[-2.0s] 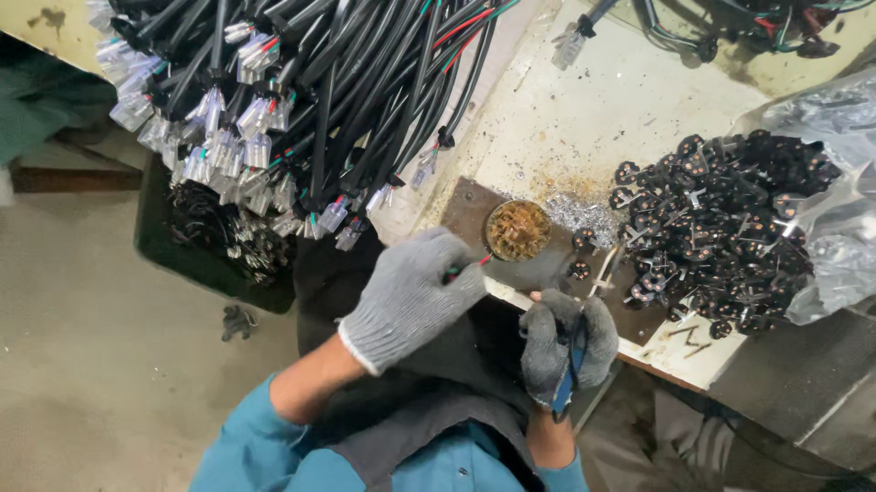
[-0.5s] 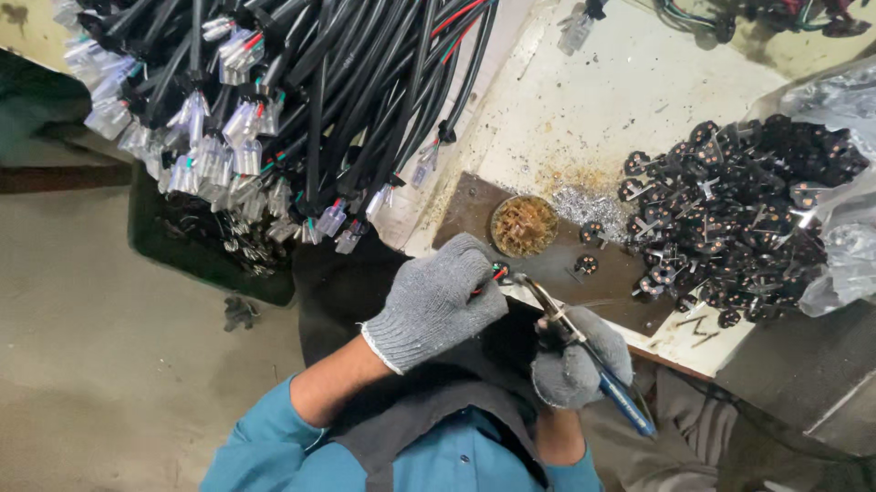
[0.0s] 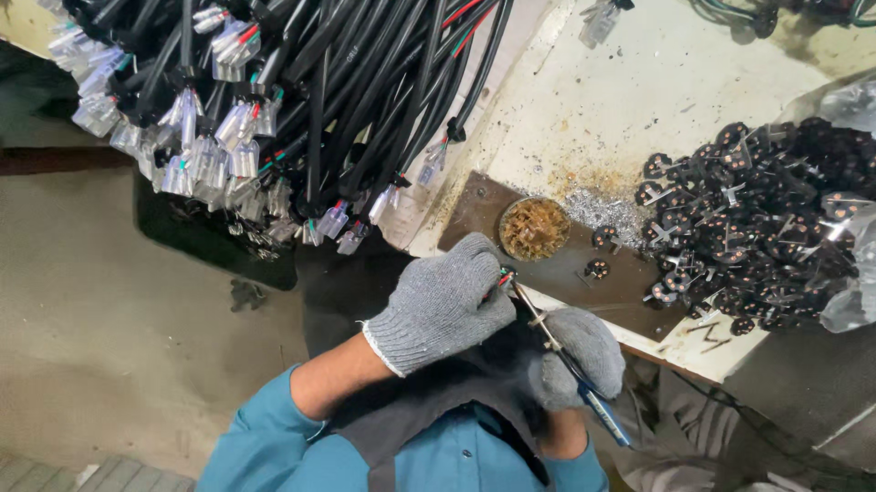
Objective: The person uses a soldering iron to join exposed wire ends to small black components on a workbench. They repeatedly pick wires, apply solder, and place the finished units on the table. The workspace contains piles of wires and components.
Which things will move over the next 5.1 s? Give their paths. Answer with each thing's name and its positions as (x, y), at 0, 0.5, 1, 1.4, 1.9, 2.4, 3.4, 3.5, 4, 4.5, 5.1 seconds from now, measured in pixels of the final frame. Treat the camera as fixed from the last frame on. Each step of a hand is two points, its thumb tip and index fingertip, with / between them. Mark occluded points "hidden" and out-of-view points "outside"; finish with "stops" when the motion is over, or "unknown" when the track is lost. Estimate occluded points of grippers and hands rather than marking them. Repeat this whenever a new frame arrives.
blue-handled soldering iron: (568, 361) (567, 366) (580, 378) (579, 381) (575, 380) (574, 375) (569, 374) (571, 374) (567, 375) (574, 378) (563, 387)
black cable with red and green wires: (498, 280) (504, 283) (510, 292) (508, 302) (505, 300) (504, 300) (502, 300) (503, 299) (502, 298) (506, 304) (491, 322)
left hand: (508, 304)/(482, 288) (516, 302)/(493, 285) (515, 309)/(495, 295) (517, 316)/(496, 299) (513, 319)/(492, 297) (511, 319)/(490, 296) (509, 314)/(490, 295) (510, 316)/(491, 294) (510, 316)/(490, 296) (510, 323)/(492, 300) (500, 337)/(477, 313)
right hand: (550, 346)/(552, 323) (553, 344)/(553, 327) (561, 350)/(562, 332) (559, 359)/(561, 336) (557, 355)/(557, 337) (552, 346)/(547, 330) (551, 353)/(551, 335) (550, 351)/(548, 335) (551, 354)/(553, 329) (545, 349)/(554, 336) (542, 359)/(538, 336)

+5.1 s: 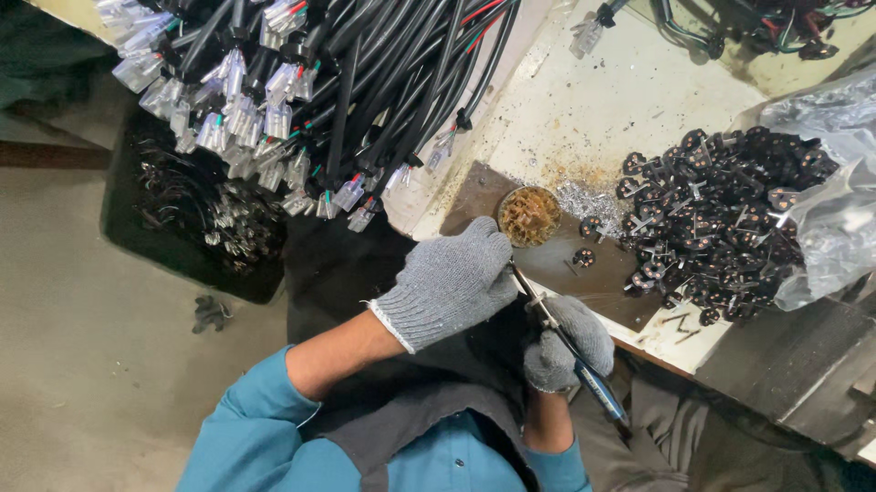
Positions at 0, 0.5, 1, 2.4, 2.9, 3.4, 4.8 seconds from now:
blue-handled soldering iron: (565, 342) (617, 350) (624, 319) (591, 284) (553, 294) (594, 319) (569, 298)
black cable with red and green wires: (506, 269) (507, 269) (505, 263) (480, 250) (463, 237) (465, 240) (477, 261)
left hand: (514, 283)/(494, 261) (509, 285)/(493, 263) (510, 276)/(495, 258) (496, 252)/(477, 242) (479, 247)/(455, 233) (475, 253)/(454, 242) (486, 267)/(470, 255)
right hand: (545, 316)/(541, 298) (602, 335)/(610, 315) (627, 291)/(670, 281) (564, 250)/(604, 232) (532, 262)/(558, 247) (570, 274)/(595, 257) (547, 275)/(586, 265)

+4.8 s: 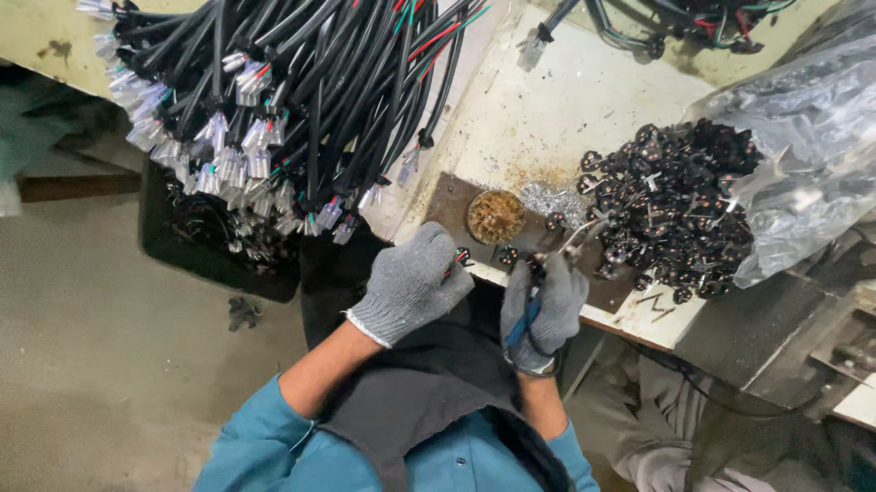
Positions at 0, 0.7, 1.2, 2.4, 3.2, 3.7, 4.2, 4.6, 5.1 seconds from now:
blue-handled soldering iron: (539, 290) (535, 299) (553, 301) (575, 332) (576, 318) (593, 332) (561, 312) (542, 307) (559, 302)
black cable with red and green wires: (453, 264) (420, 301) hidden hidden hidden hidden hidden hidden hidden
black cable with red and green wires: hidden hidden hidden (489, 304) (499, 304) (475, 307) (488, 309) (482, 311) (459, 286)
small round black component: (535, 264) (531, 258) (536, 245) stops
left hand: (463, 267)/(445, 259) (411, 317)/(426, 292) unknown
right hand: (520, 270)/(551, 259) (530, 269)/(536, 260) (548, 270)/(562, 262) (546, 307)/(585, 287) (524, 313)/(571, 287) (525, 329)/(542, 307) (507, 308)/(558, 275) (508, 302)/(557, 262) (521, 279)/(553, 266)

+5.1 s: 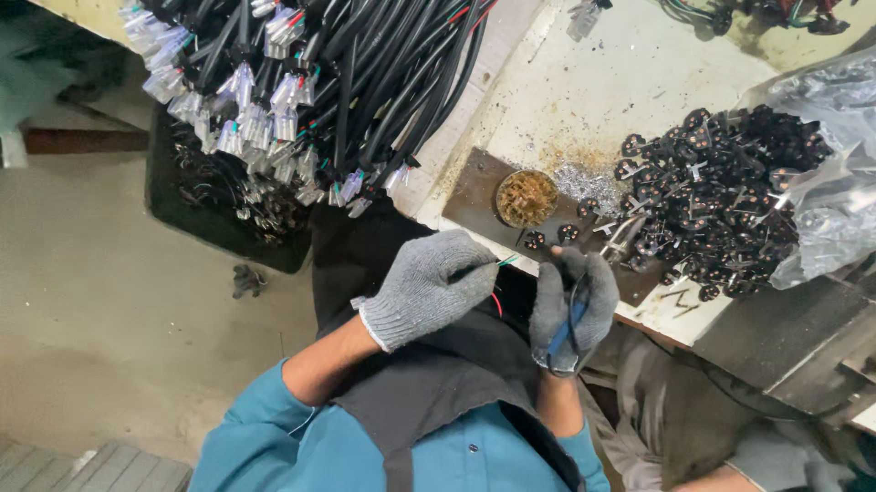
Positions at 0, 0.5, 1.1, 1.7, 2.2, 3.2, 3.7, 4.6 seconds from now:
blue-handled soldering iron: (584, 294) (535, 284) (578, 326) (546, 327) (565, 319) (579, 314) (554, 320) (577, 312)
black cable with red and green wires: (482, 271) (484, 242) (493, 258) stops
small round black component: (534, 241) (516, 244) stops
left hand: (493, 271)/(489, 265) (502, 240)/(490, 230) (506, 265)/(492, 255) stops
right hand: (545, 267)/(582, 255) (516, 256)/(534, 244) (569, 310)/(569, 287) (538, 303)/(540, 294) (556, 296)/(552, 287) (565, 306)/(566, 287) (544, 299)/(547, 285) (557, 293)/(553, 281)

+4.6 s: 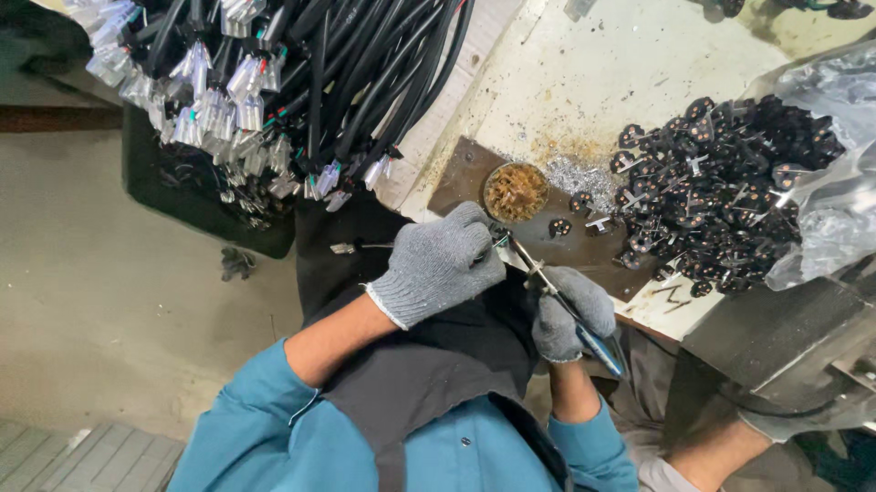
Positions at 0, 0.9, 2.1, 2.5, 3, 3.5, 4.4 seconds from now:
blue-handled soldering iron: (567, 307) (712, 384) (599, 274) (598, 276) (600, 282) (612, 298) (577, 304)
black cable with red and green wires: (482, 251) (487, 248) (489, 244) (490, 245) (490, 244) (480, 236) (499, 267)
left hand: (499, 257)/(479, 254) (502, 253)/(480, 249) (501, 252)/(481, 246) (503, 253)/(480, 247) (503, 252)/(481, 247) (489, 240)/(471, 241) (500, 287)/(502, 268)
right hand: (546, 287)/(542, 275) (650, 360)/(667, 344) (594, 255)/(599, 226) (592, 257)/(601, 232) (598, 267)/(600, 239) (604, 280)/(632, 259) (531, 287)/(586, 275)

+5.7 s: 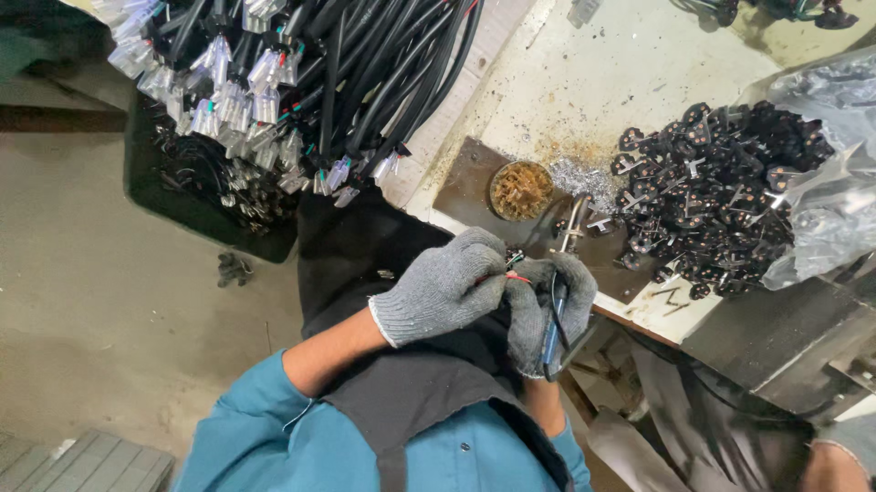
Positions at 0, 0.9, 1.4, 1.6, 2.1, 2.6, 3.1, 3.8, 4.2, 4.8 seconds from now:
blue-handled soldering iron: (560, 287) (570, 298) (567, 289) (605, 288) (587, 285) (562, 291) (536, 274) (533, 281) (574, 315) (559, 312)
black cable with red and green wires: (495, 273) (492, 277) (493, 276) (489, 273) (473, 225) (468, 244) (477, 248) (486, 245) stops
small round black component: (515, 256) (517, 253) (516, 255) (512, 264) (502, 225) (502, 239) (507, 237) (501, 236) stops
left hand: (503, 288)/(500, 269) (501, 291)/(498, 271) (508, 288)/(507, 272) (504, 282)/(502, 272) (499, 223)/(487, 220) (494, 240)/(485, 236) (493, 247)/(492, 240) (500, 249)/(487, 242) stops
right hand: (513, 282)/(558, 260) (518, 277)/(568, 263) (529, 279)/(576, 265) (563, 269)/(602, 267) (554, 259)/(595, 258) (515, 264)/(550, 248) (498, 250)/(524, 239) (513, 253)/(523, 247) (561, 295)/(558, 275) (547, 300)/(544, 280)

